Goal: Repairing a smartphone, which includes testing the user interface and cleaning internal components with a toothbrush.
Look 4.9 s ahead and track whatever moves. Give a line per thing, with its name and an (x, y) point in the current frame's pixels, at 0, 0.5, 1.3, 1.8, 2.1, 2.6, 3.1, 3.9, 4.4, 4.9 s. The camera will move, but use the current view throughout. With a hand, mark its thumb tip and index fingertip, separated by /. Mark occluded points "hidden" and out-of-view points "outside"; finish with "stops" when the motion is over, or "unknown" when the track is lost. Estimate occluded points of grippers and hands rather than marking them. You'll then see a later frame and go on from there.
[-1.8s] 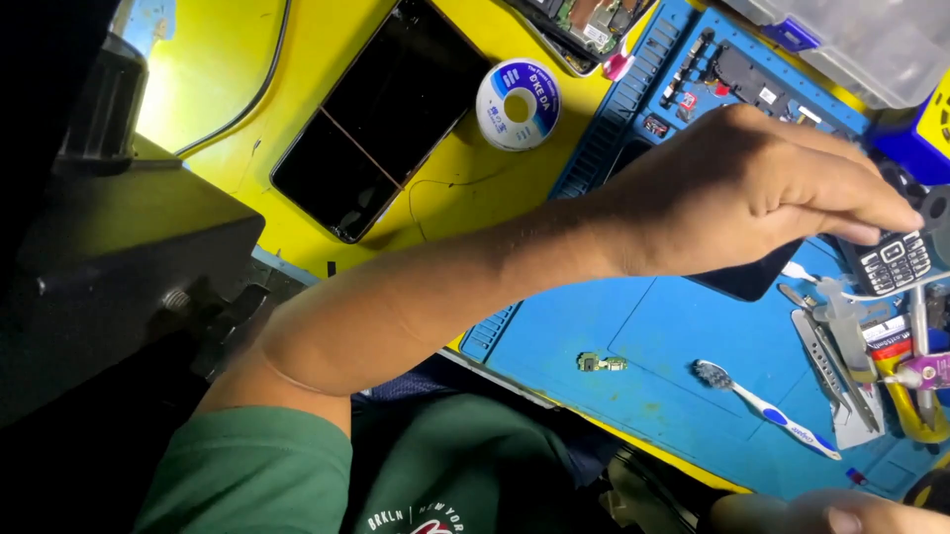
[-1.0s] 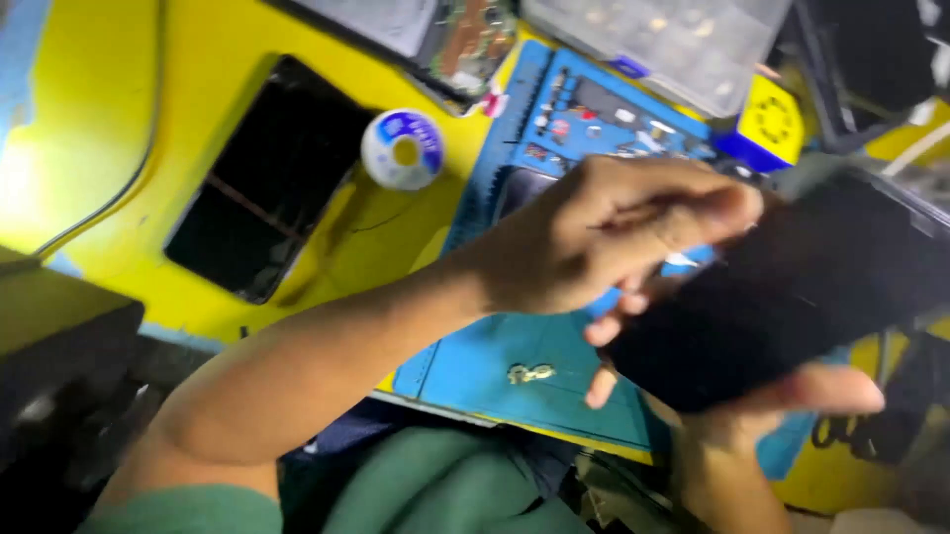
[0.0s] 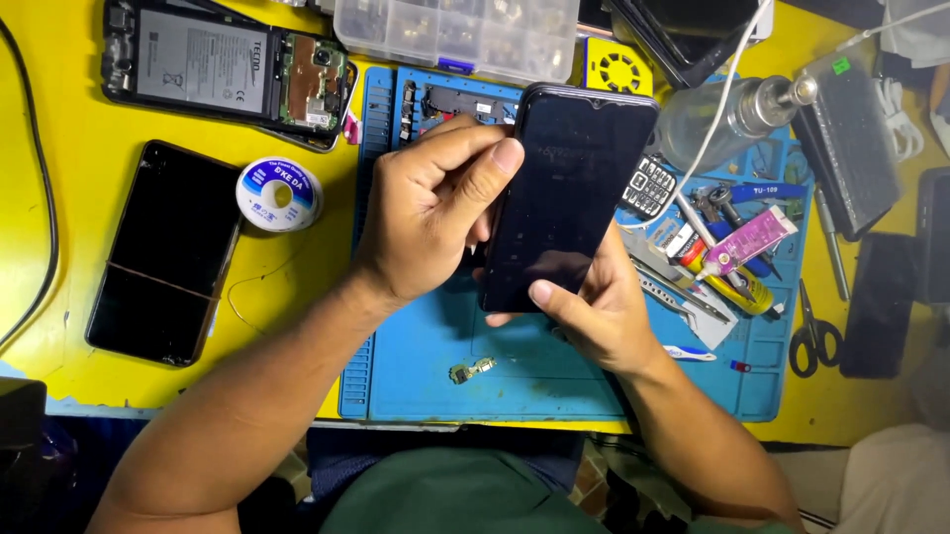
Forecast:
black smartphone with lit, notched screen: (568, 200) (560, 195) (573, 189) (581, 195) (598, 190) (593, 180) (589, 180) (593, 183) (598, 189) (599, 193)
left hand: (511, 151)/(521, 175) (502, 144)/(514, 167) (517, 154)/(516, 182) (527, 166)/(527, 187) (536, 177)/(508, 223) (534, 172)/(506, 218) (526, 170)/(509, 215) (530, 172)/(507, 220) (536, 178)/(519, 222) (533, 180)/(511, 230)
right hand: (536, 288)/(548, 198) (531, 313)/(550, 187) (624, 224)/(528, 182) (633, 208)/(532, 173) (647, 207)/(544, 174) (564, 281)/(560, 190) (567, 293)/(565, 183) (602, 261)/(555, 191) (646, 205)/(549, 177) (647, 205)/(553, 178)

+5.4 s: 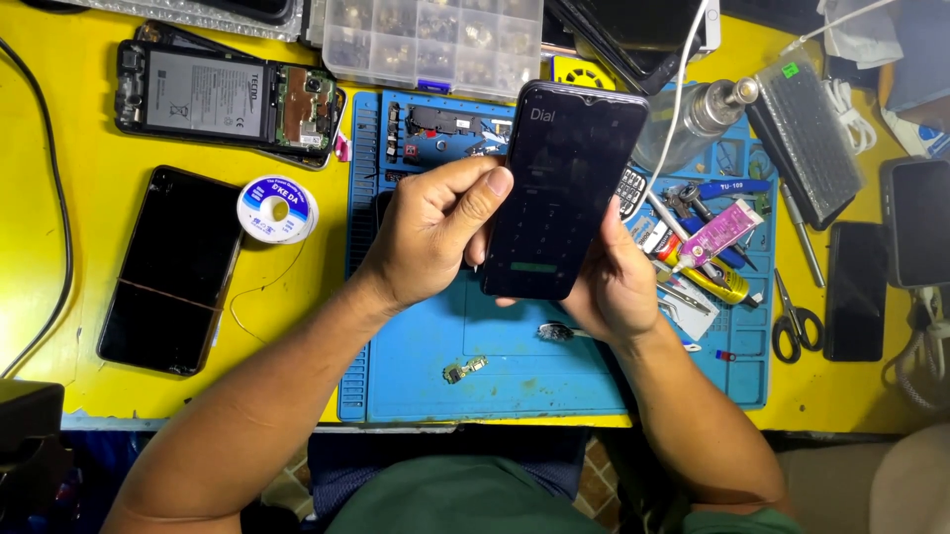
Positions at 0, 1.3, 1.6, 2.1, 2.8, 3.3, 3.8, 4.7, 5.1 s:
black smartphone with lit, notched screen: (564, 190) (570, 221) (573, 222) (577, 222) (577, 225) (575, 225) (572, 229) (569, 219) (555, 192)
left hand: (501, 180)/(500, 218) (516, 206)/(538, 207) (520, 208)/(540, 206) (522, 209)/(543, 204) (519, 208)/(540, 204) (516, 208)/(539, 206) (519, 209)/(541, 205) (513, 201)/(536, 196) (494, 180)/(519, 171)
right hand: (612, 199)/(528, 178) (614, 210)/(595, 198) (621, 214)/(601, 201) (611, 210)/(596, 199) (616, 209)/(600, 206) (643, 208)/(604, 206) (649, 209)/(609, 208) (626, 214)/(595, 201) (578, 228)/(556, 203)

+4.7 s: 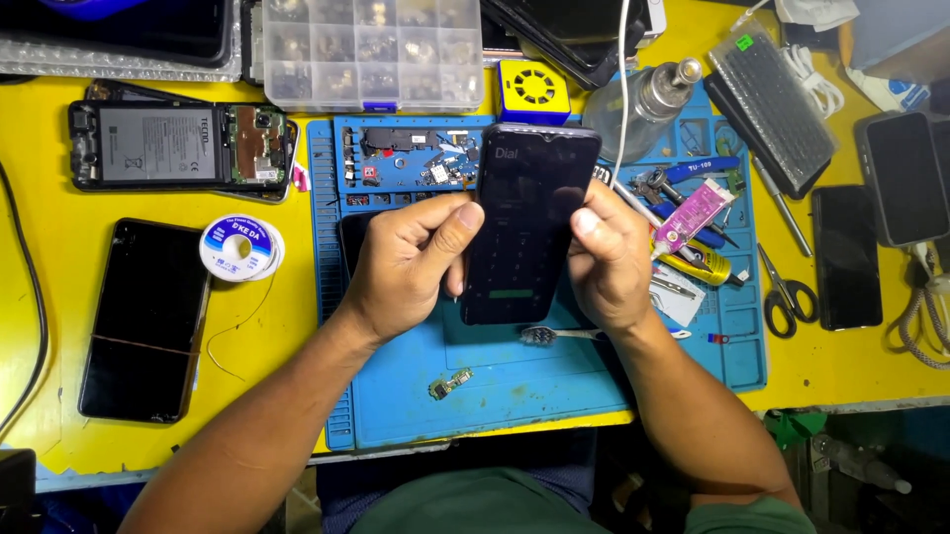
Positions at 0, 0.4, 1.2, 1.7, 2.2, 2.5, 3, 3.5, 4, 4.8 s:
black smartphone with lit, notched screen: (527, 224) (508, 199) (500, 193) (491, 193) (505, 196) (505, 198) (506, 199) (515, 210) (519, 215) (524, 218)
left hand: (468, 213)/(494, 205) (446, 195)/(472, 182) (438, 187)/(463, 173) (442, 184)/(468, 204) (448, 188)/(476, 177) (445, 190)/(473, 175) (447, 191)/(473, 175) (453, 202)/(480, 190) (453, 205)/(485, 201) (464, 211)/(489, 210)
right hand: (581, 212)/(549, 203) (533, 233)/(511, 210) (513, 250)/(490, 219) (534, 237)/(495, 209) (514, 235)/(488, 229) (505, 252)/(500, 248) (507, 261)/(497, 247) (532, 233)/(505, 222) (542, 230)/(513, 232) (545, 233)/(517, 238)

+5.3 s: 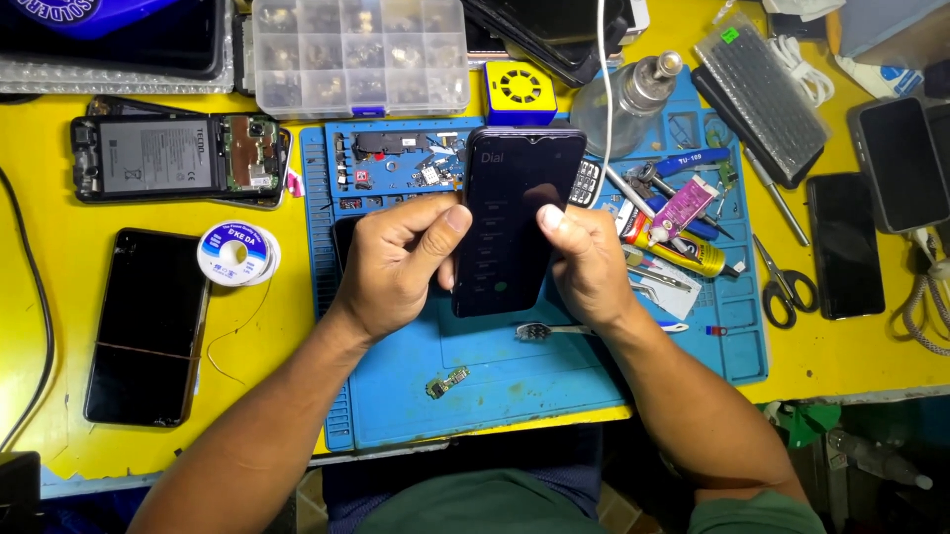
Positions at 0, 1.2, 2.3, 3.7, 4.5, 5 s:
left hand: (455, 212)/(482, 218) (460, 216)/(485, 218) (462, 218)/(486, 222) (460, 211)/(451, 271) (453, 212)/(471, 232) (453, 212)/(479, 209)
right hand: (549, 213)/(521, 235) (534, 209)/(514, 234) (557, 196)/(511, 232) (618, 432)/(569, 224) (810, 318)/(790, 256) (571, 191)/(527, 225)

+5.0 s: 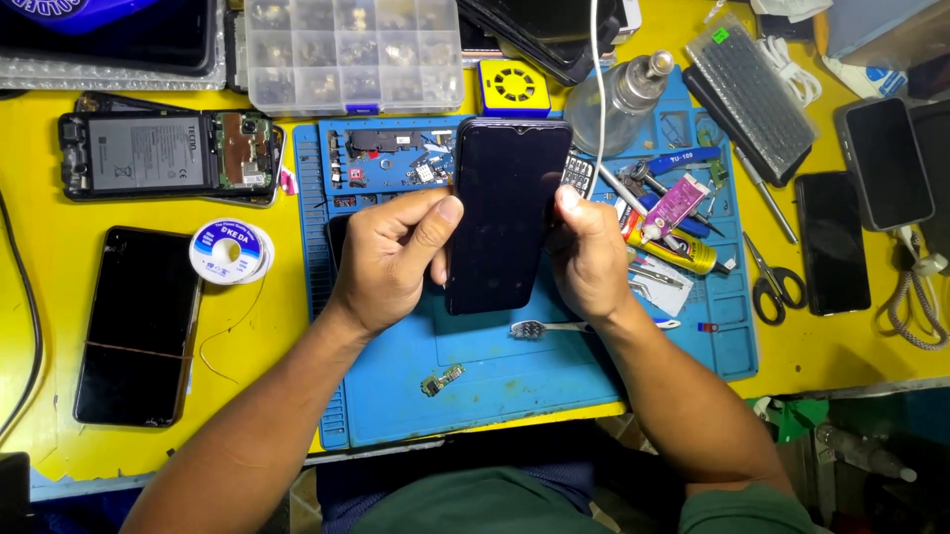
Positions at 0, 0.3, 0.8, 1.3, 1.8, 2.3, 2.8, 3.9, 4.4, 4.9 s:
black smartphone with lit, notched screen: (505, 215) (505, 213) (502, 208) (508, 210) (503, 206) (479, 184) stops
left hand: (447, 207)/(472, 204) (445, 205)/(471, 197) (444, 203)/(468, 193) (453, 206)/(477, 199) (444, 201)/(469, 195) (411, 179)/(442, 167) stops
right hand: (564, 186)/(521, 220) (564, 195)/(531, 234) (513, 220)/(497, 207) (504, 226)/(502, 193) (515, 219)/(505, 184) (467, 291)/(470, 180) (463, 298)/(469, 172) (480, 289)/(484, 175) (467, 293)/(473, 168) (465, 292)/(469, 174)

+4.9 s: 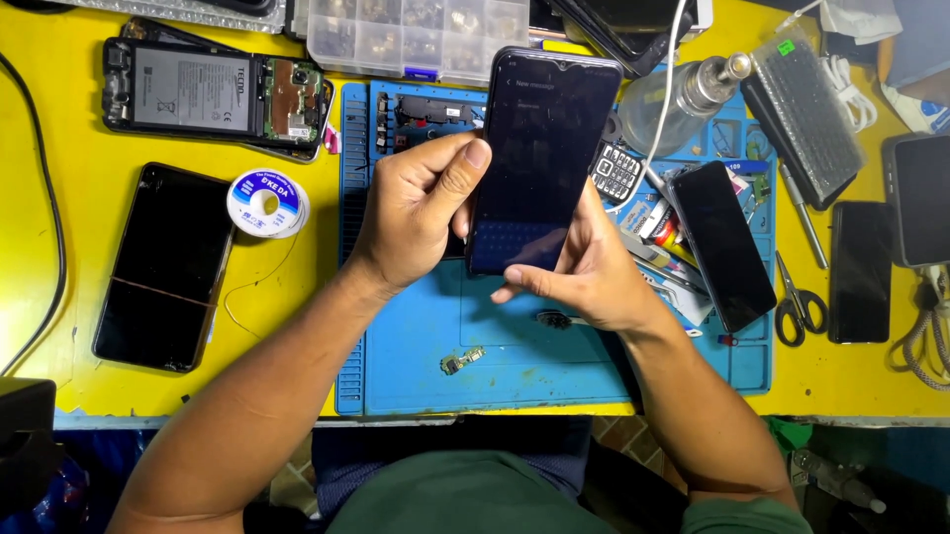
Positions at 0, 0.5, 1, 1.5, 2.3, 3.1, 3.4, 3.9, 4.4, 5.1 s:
left hand: (471, 152)/(497, 141) (472, 150)/(499, 143) (473, 149)/(501, 146) (472, 149)/(500, 146) (480, 157)/(506, 146) (477, 153)/(504, 145) (479, 154)/(506, 146) (490, 164)/(513, 154) stops
right hand: (508, 274)/(531, 153) (541, 268)/(530, 167) (533, 269)/(526, 170) (572, 231)/(523, 162) (576, 217)/(520, 180) (513, 273)/(526, 182) (517, 269)/(525, 185) (550, 222)/(540, 188) (547, 228)/(536, 194) (555, 209)/(541, 193)

